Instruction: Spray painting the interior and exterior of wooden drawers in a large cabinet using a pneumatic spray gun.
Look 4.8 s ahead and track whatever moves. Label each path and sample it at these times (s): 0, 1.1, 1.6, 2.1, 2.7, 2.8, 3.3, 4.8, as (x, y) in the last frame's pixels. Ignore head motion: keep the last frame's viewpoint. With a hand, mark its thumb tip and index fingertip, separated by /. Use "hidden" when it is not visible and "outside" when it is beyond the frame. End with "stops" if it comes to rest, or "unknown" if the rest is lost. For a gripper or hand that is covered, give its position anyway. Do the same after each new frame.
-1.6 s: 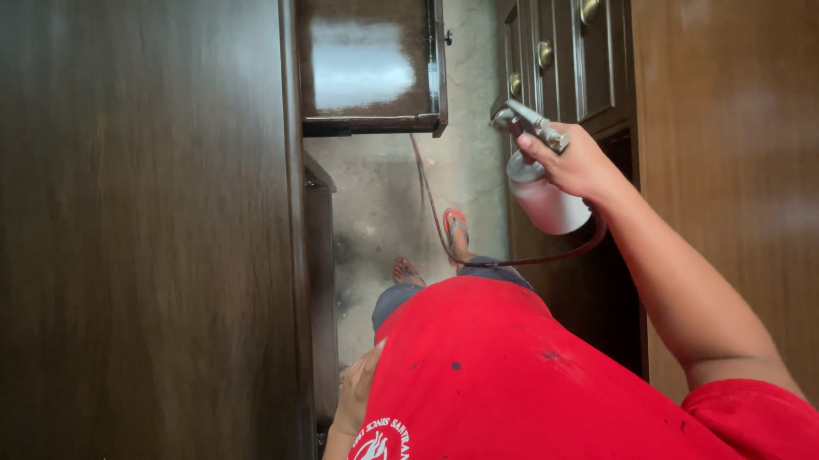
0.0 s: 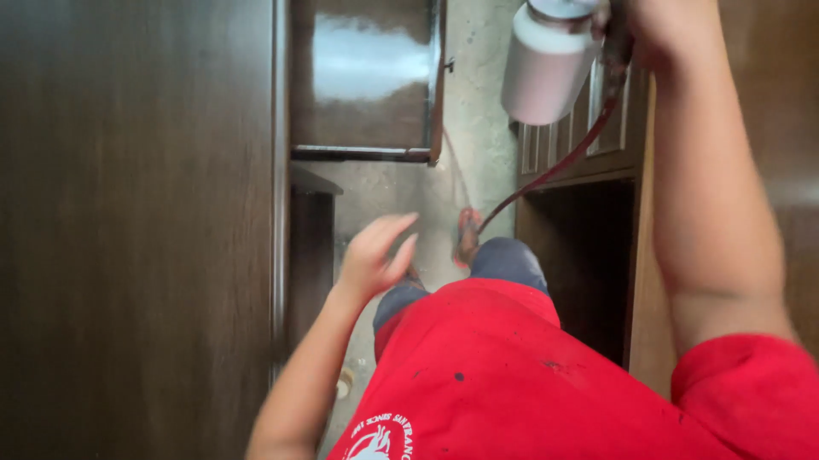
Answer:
metal spray gun with paint cup: (563, 45) outside outside outside outside outside outside outside
dark red air hose: (544, 176) (654, 83) outside outside outside outside outside outside
dark wooden drawer with knob: (366, 77) (370, 65) (340, 87) (365, 61) (374, 95) (378, 93) (380, 84) (396, 43)
left hand: (414, 244)/(415, 220) (453, 77)/(452, 84) (410, 96)/(412, 98) (462, 65)/(462, 75) (437, 121)/(437, 127) (443, 123)/(444, 127) (469, 128)/(465, 130) outside

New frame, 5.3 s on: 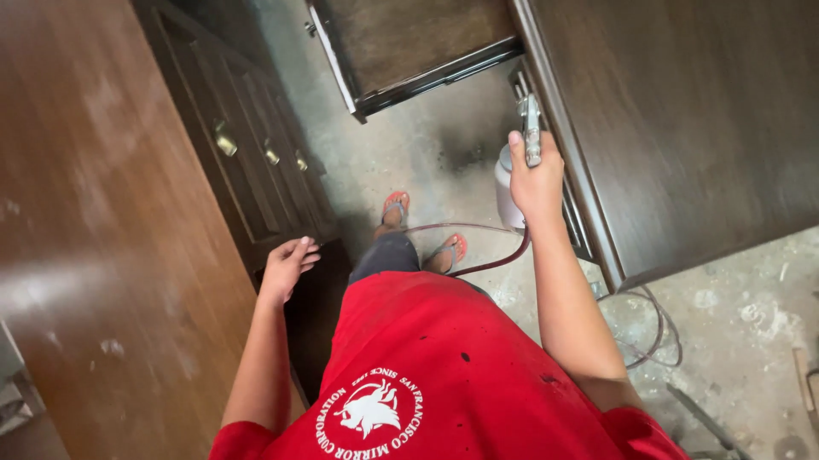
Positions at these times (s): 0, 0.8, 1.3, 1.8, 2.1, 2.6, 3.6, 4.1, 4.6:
metal spray gun with paint cup: (520, 160) (467, 195) (486, 194) (466, 191) (468, 193) (471, 182) (466, 171) (462, 171) (457, 178)
dark red air hose: (489, 266) (399, 201) (410, 140) (407, 126) (410, 125) (413, 120) (418, 116) (418, 116) (467, 112)
dark wooden drawer with knob: (412, 41) (412, 41) outside outside outside outside outside outside outside
left hand: (306, 237)/(311, 240) (286, 77)/(287, 72) (334, 42)/(333, 41) (423, 15)/(422, 18) outside outside outside outside outside
right hand: (515, 135)/(524, 151) (464, 189)/(470, 185) (511, 192)/(488, 203) (490, 185)/(469, 200) (492, 186)/(472, 200) (493, 173)/(473, 191) (486, 161)/(470, 180) (483, 157)/(465, 178) (475, 168)/(459, 187)

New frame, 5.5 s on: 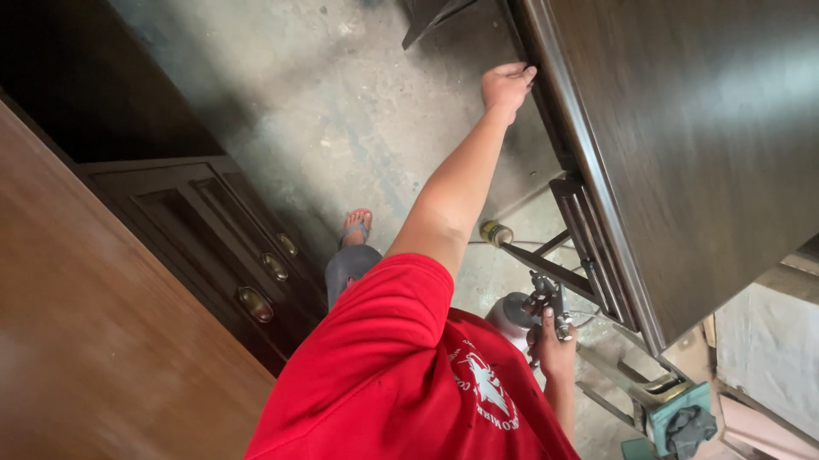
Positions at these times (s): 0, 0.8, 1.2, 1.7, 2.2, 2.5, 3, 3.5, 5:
metal spray gun with paint cup: (531, 312) (527, 315) (525, 315) (528, 316) (523, 318) (522, 322) (540, 338) (562, 384) (613, 384)
dark red air hose: (527, 243) (469, 247) (476, 244) (476, 244) (477, 242) (471, 241) (463, 260) (496, 381) (585, 439)
dark wooden drawer with knob: (592, 256) (592, 256) (592, 256) (592, 256) (592, 256) (592, 256) (592, 256) (592, 256) (507, 307)
left hand: (535, 67)/(528, 64) (521, 78)/(513, 74) (529, 73)/(520, 73) (532, 71)/(523, 66) (534, 66)/(523, 57) (533, 67)/(517, 58) (483, 199)/(481, 198) (557, 258)/(550, 248) (407, 333)/(406, 326)
right hand: (550, 307)/(529, 320) (542, 311)/(522, 324) (539, 311)/(521, 320) (543, 309)/(526, 326) (536, 313)/(520, 326) (536, 317)/(517, 327) (564, 342)/(545, 350) (588, 399)/(563, 388) (615, 381)/(614, 372)

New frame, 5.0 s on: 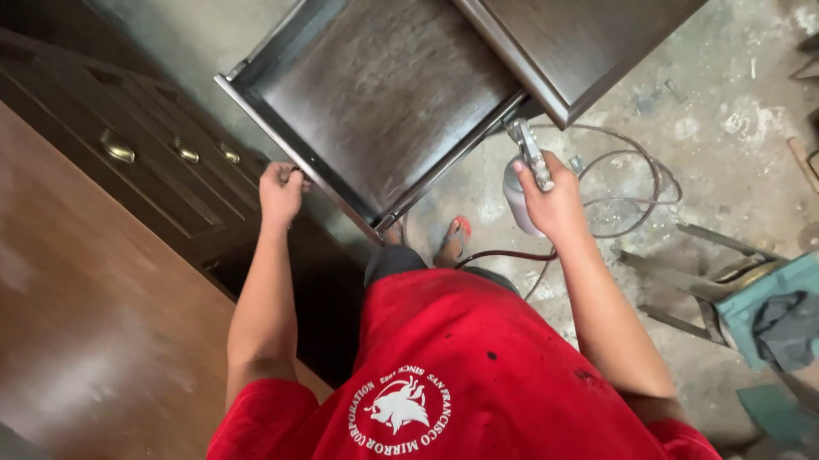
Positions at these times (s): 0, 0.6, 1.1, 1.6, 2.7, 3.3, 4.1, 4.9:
metal spray gun with paint cup: (525, 172) (495, 196) (471, 174) (472, 171) (390, 90) (398, 74) (298, 167) (397, 44)
dark red air hose: (502, 253) (475, 279) (445, 268) (445, 273) (386, 229) (403, 225) (383, 241) (419, 199)
dark wooden drawer with knob: (377, 109) (352, 120) (342, 126) (339, 124) (339, 116) (336, 112) (360, 110) (360, 110)
left hand: (296, 172)/(295, 167) (280, 196)/(280, 190) (276, 197)/(276, 193) (275, 199)/(275, 192) (276, 196)/(278, 196) (273, 196)/(276, 190) (282, 251)/(276, 237) (329, 273)/(335, 234)
right hand: (520, 163)/(527, 160) (493, 181)/(503, 179) (465, 162)/(477, 168) (466, 153)/(482, 164) (350, 81)/(372, 92) (366, 79)/(385, 77) (280, 162)/(295, 160) outside/(395, 16)

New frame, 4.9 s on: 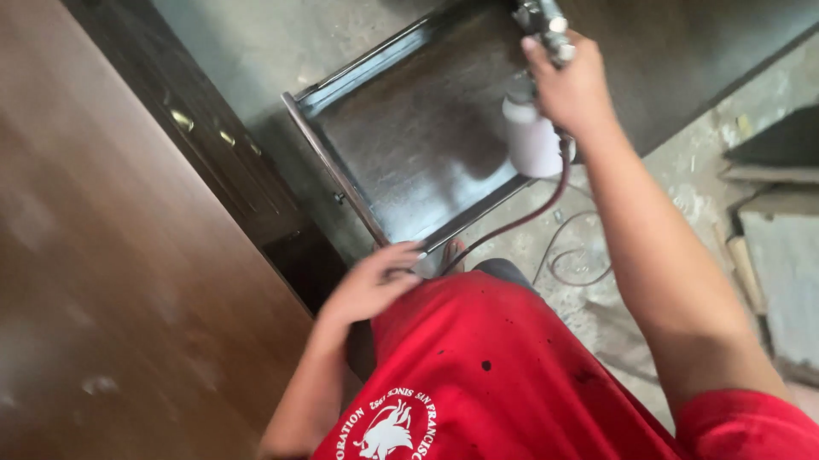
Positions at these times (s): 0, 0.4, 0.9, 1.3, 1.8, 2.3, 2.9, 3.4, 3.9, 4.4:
metal spray gun with paint cup: (535, 87) (606, 61) (470, 61) (456, 93) (496, 146) (512, 131) (519, 145) (566, 122) (498, 173) (452, 96)
dark red air hose: (518, 221) (594, 187) (522, 166) (547, 190) (596, 203) (607, 191) (615, 199) (641, 209) (591, 231) (566, 213)
left hand: (417, 280)/(422, 243) (561, 240)/(554, 219) (498, 264)/(504, 292) (526, 273)/(533, 311) (558, 276)/(554, 309) (581, 245)/(572, 279) (577, 267)/(567, 303) (572, 273)/(549, 303) (555, 295)/(545, 326) (539, 291)/(532, 327)
right hand: (529, 43)/(542, 64) outside (428, 60)/(465, 49) (418, 90)/(445, 88) (475, 149)/(489, 143) (495, 153)/(501, 138) (503, 168)/(503, 156) (549, 136)/(560, 120) (484, 195)/(480, 181) (413, 99)/(417, 91)

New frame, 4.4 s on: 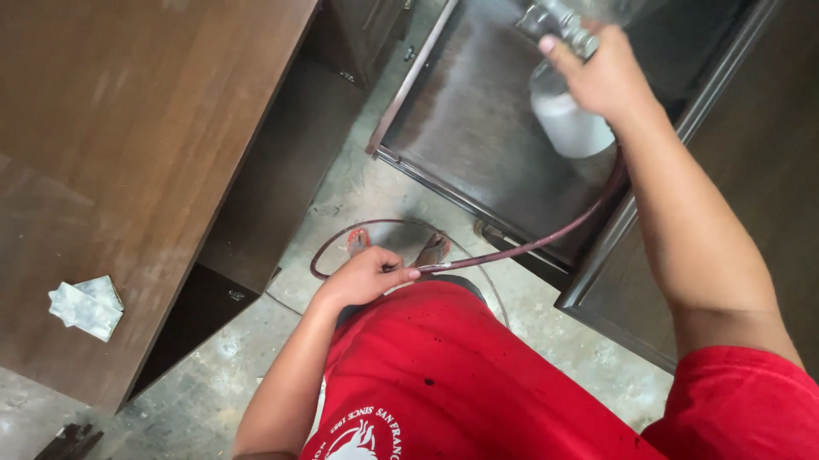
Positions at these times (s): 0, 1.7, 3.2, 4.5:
metal spray gun with paint cup: (563, 79) (521, 98) (396, 282) (454, 323)
dark red air hose: (505, 253) (426, 261) (324, 338) (383, 379)
left hand: (419, 270)/(381, 280) (345, 261)/(315, 266) (224, 326)/(210, 355) (411, 63)/(417, 50)
right hand: (544, 37)/(552, 43) (513, 16)/(528, 42) (398, 268)/(402, 266) (476, 329)/(452, 334)

